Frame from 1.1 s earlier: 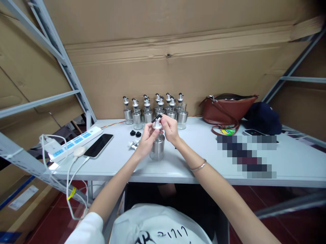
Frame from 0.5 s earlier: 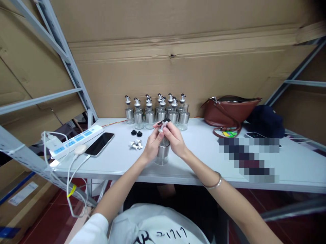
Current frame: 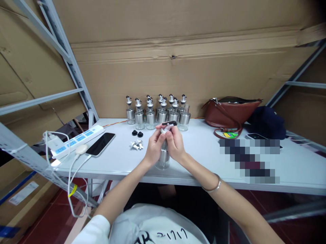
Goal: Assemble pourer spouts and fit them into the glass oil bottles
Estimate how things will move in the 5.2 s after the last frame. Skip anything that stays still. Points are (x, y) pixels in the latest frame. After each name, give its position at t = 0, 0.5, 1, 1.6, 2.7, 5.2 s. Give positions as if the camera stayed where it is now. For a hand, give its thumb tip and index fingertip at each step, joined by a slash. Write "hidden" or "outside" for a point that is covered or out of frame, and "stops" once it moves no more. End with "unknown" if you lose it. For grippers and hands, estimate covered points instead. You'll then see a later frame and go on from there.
glass oil bottle with steel sleeve: (163, 155) (164, 156) (157, 146) (127, 120) stops
silver pourer spout with black base: (166, 129) (168, 128) (175, 124) (174, 126) (158, 134) (159, 140)
small black spout lever cap: (171, 123) hidden hidden hidden hidden (180, 138)
left hand: (165, 132)/(169, 126) (166, 133)/(172, 128) (157, 127)/(158, 123) (129, 104)/(126, 102) (161, 136)/(159, 132) (163, 142)/(162, 138)
right hand: (167, 131)/(159, 129) (170, 119)/(164, 127) (173, 116)/(170, 121) (173, 117)/(169, 124) (157, 132)/(156, 131) (178, 135)/(179, 134)

